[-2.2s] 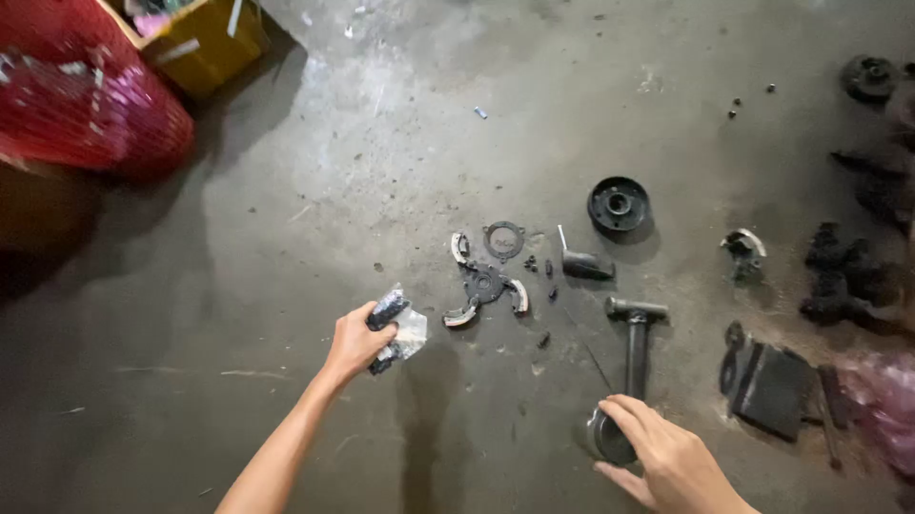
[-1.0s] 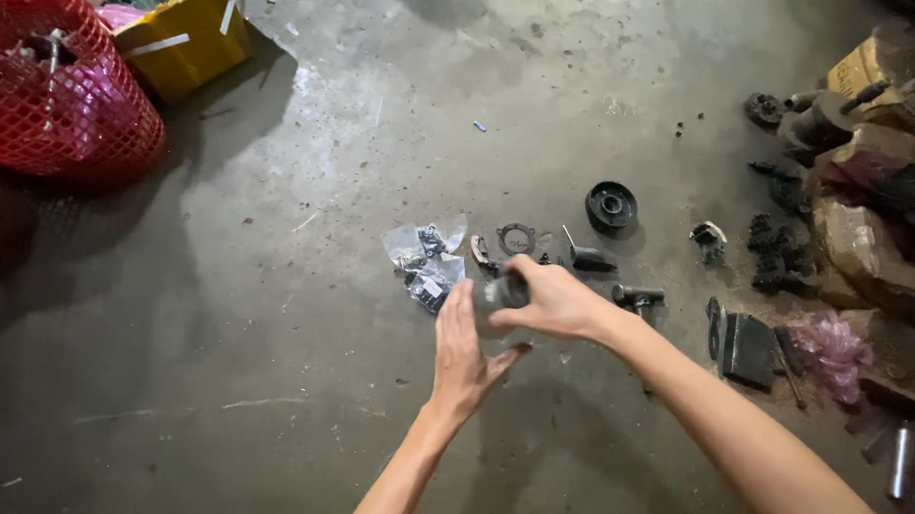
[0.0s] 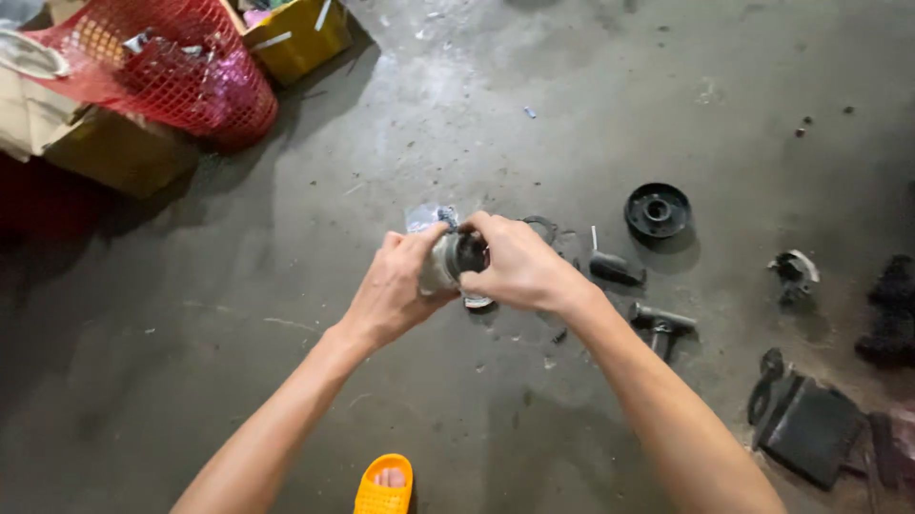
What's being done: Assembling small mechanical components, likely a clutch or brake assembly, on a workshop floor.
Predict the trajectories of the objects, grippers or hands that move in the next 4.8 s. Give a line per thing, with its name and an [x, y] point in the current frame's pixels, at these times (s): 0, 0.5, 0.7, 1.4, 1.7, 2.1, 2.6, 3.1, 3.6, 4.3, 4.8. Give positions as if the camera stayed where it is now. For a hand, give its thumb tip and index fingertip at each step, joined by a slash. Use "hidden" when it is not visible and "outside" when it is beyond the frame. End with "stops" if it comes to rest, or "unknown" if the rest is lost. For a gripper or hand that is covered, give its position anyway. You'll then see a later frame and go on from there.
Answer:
small clear jar: [442, 266] [403, 329] [413, 332] [409, 288] [412, 283] stops
round dark jar lid: [470, 254] [593, 300] [623, 311] [629, 303] stops
labelled clear plastic parts bag: [440, 261] [440, 261] [440, 261] [440, 261] [449, 238] [464, 209] [505, 250] [495, 311] [494, 332] [494, 324] [492, 331]
left hand: [457, 299]/[445, 226] [414, 353]/[393, 314] [427, 349]/[404, 314] [422, 300]/[397, 265] [425, 293]/[398, 260] [424, 289]/[402, 248] [500, 271]/[509, 263] [508, 299]/[491, 309] [510, 306]/[506, 322] [503, 293]/[522, 296] [509, 309]/[520, 312]
right hand: [463, 281]/[466, 235] [589, 314]/[608, 300] [619, 326]/[639, 311] [473, 245]/[498, 222] [480, 247]/[489, 238] [488, 232]/[491, 229] [536, 267]/[532, 252] [520, 295]/[526, 291] [513, 318]/[522, 312] [522, 310]/[518, 312] [524, 312]/[529, 311]

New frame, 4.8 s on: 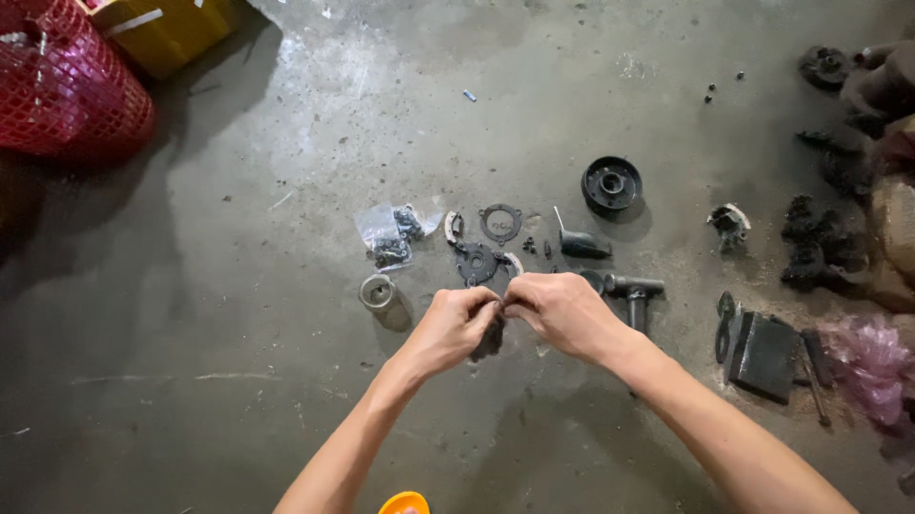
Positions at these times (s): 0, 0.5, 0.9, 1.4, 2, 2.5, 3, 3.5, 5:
labelled clear plastic parts bag: [489, 337] [490, 345] [513, 317] [473, 369] [476, 353] [470, 359] [457, 360] [474, 350] [466, 366]
thin metal rod tool: [599, 335] [599, 335] [599, 335] [564, 322] [508, 333] [504, 333] [500, 334] [545, 356] [527, 328]
left hand: [493, 309]/[503, 311] [495, 313]/[503, 317] [513, 317]/[512, 321] [475, 359]/[470, 365] [475, 344]/[468, 353] [470, 358]/[469, 360] [458, 357]/[452, 361] [484, 342]/[482, 340] [471, 340]/[473, 341]
right hand: [508, 309]/[513, 308] [507, 312]/[512, 320] [547, 243]/[546, 248] [572, 335]/[575, 327] [517, 332]/[527, 338] [502, 332]/[510, 342] [510, 330]/[503, 334] [493, 340]/[497, 338] [499, 329]/[508, 335]

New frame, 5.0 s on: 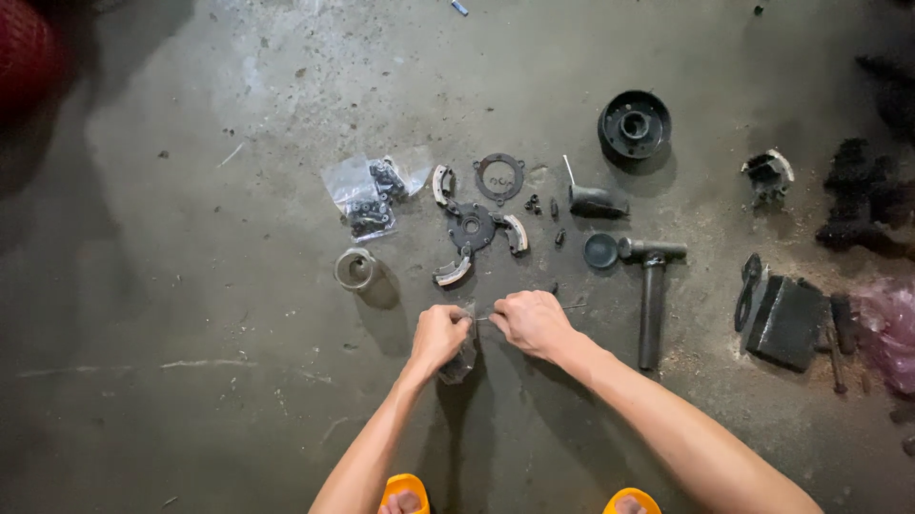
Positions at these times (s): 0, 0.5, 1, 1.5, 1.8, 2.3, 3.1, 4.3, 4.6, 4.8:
labelled clear plastic parts bag: [460, 351] [461, 357] [432, 351] [460, 337] [446, 330] [404, 331] [428, 308] [338, 307] [344, 312] [318, 268]
thin metal rod tool: [529, 313] [487, 323] [570, 293] [584, 315] [592, 329] stops
left hand: [465, 323]/[468, 323] [467, 331]/[462, 335] [422, 327]/[427, 332] [458, 320]/[465, 324] [433, 278]/[442, 293] [374, 255]/[393, 273] [383, 253]/[406, 268] [343, 277]/[349, 295] [336, 266]/[342, 286] [321, 263]/[326, 280]
right hand: [497, 315]/[508, 319] [493, 322]/[503, 325] [555, 292]/[559, 294] [472, 321]/[473, 304] [442, 303]/[443, 294] [417, 388]/[420, 384] [443, 349]/[451, 294] [354, 386]/[347, 400] [370, 372]/[359, 385] [365, 366]/[357, 362]

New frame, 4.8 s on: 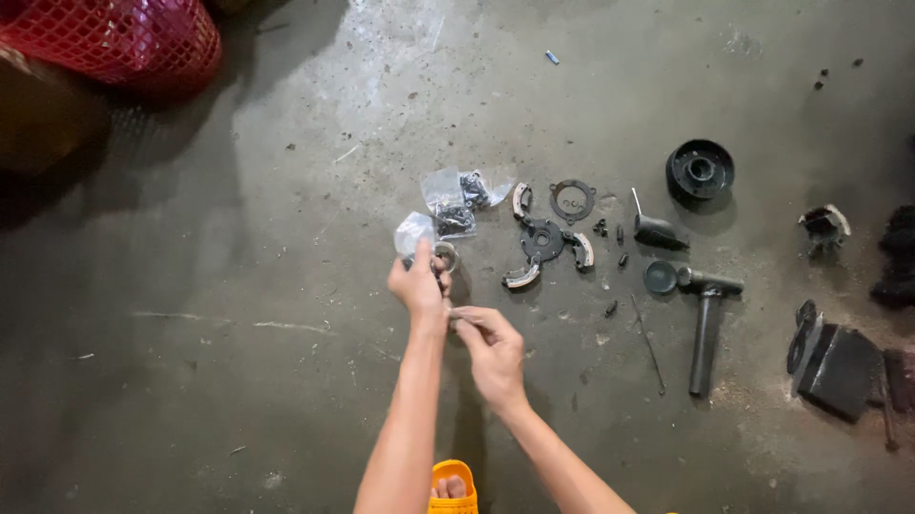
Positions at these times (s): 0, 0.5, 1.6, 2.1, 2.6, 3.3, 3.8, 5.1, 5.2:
labelled clear plastic parts bag: [419, 243] [426, 247] [457, 234] [463, 244] [462, 297] [432, 231] [349, 283] [364, 287] [364, 287]
left hand: [422, 239]/[423, 255] [433, 231]/[431, 244] [450, 240]/[446, 233] [466, 270]/[455, 244] [458, 281]/[448, 249] [436, 245]/[428, 246] [356, 287]/[346, 283] [549, 345]/[553, 334] [564, 355]/[568, 340]
right hand: [458, 326]/[452, 320] [436, 334]/[435, 323] [448, 349]/[447, 344] [473, 331]/[472, 325] [476, 330]/[478, 322] [482, 322]/[482, 317] [542, 313]/[546, 310] [558, 353]/[544, 344] [574, 340]/[557, 341]

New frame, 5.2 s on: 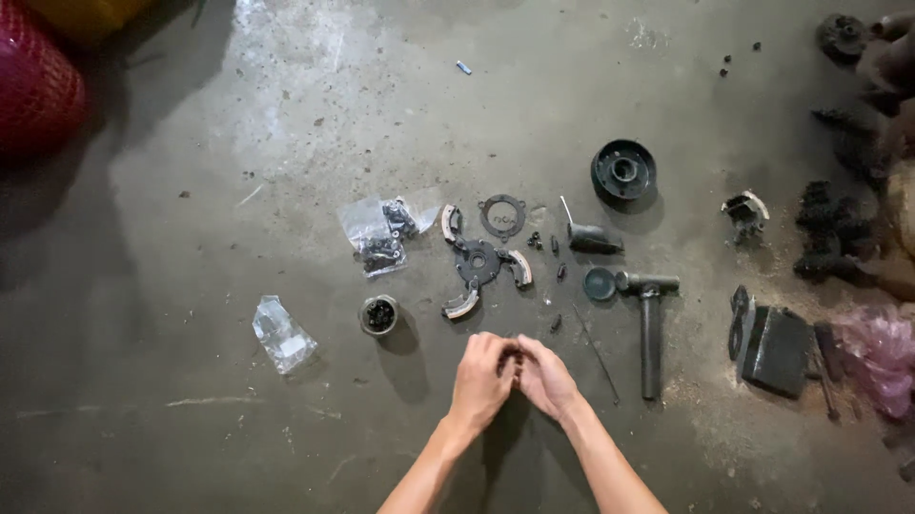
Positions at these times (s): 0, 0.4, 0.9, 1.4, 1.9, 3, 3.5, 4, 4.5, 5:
clear plastic bag of black parts: [375, 238] [375, 238] [375, 238] [380, 210] [478, 367] [484, 395] [473, 413] [433, 373] [456, 346] [435, 346]
thin metal rod tool: [596, 354] [596, 354] [596, 354] [602, 340] [606, 330] [561, 343] [547, 358] [537, 351] [529, 424] [529, 424]
small black rubber piece: [475, 372] [475, 372] [459, 358] [549, 263] [575, 280] stops
left hand: [512, 362]/[514, 346] [440, 332]/[439, 320] [367, 254]/[360, 246] [390, 219]/[373, 214] [476, 336]/[481, 334] [485, 373]/[476, 375] [471, 392]/[463, 394] [439, 350]/[437, 361] [435, 308]/[450, 338] [411, 289]/[431, 316]
right hand: [524, 341]/[508, 345] [520, 318]/[519, 318] [459, 378]/[460, 376] [549, 275]/[551, 261] [602, 334]/[611, 333] [510, 348]/[516, 349] [493, 360]/[497, 362] [532, 337]/[536, 336] [449, 310]/[452, 303] [451, 336]/[448, 335]

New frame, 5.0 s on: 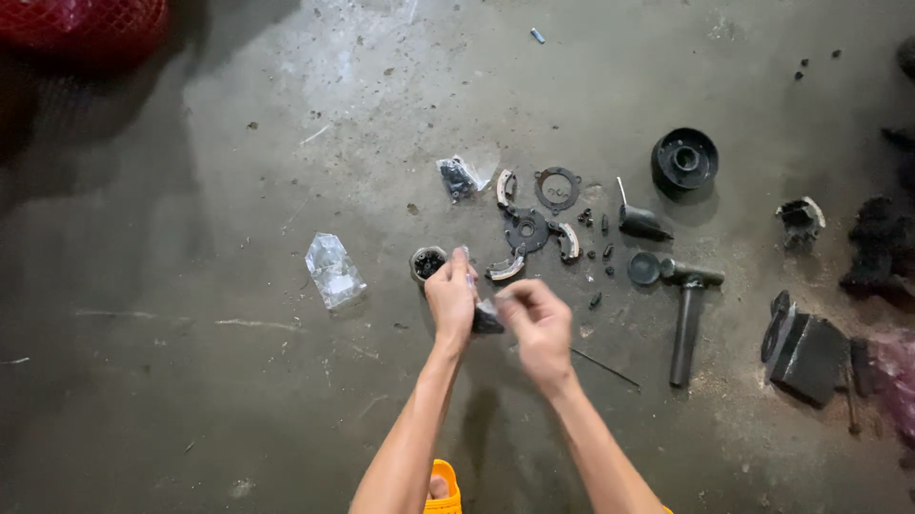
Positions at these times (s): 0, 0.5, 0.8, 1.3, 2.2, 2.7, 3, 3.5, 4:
clear plastic bag of black parts: [482, 307] [513, 309] [484, 302] [493, 294] [462, 338] [425, 311] [412, 298] [437, 253] [431, 225]
torn clear plastic strip: hidden hidden hidden hidden [517, 322] [520, 341] stops
left hand: [458, 251]/[474, 281] [490, 285]/[507, 279] [450, 268]/[477, 279] [519, 316]/[516, 295] [481, 352]/[474, 325] [452, 329]/[430, 293] [437, 317]/[417, 278] [414, 281]/[421, 242] [420, 266]/[411, 229]
right hand: [500, 299]/[498, 297] [544, 254]/[546, 255] [493, 305]/[512, 272] [509, 284]/[513, 282] [534, 331]/[534, 323] [447, 319]/[447, 309] [442, 311]/[439, 298] [481, 305]/[477, 299] [483, 312]/[480, 305]

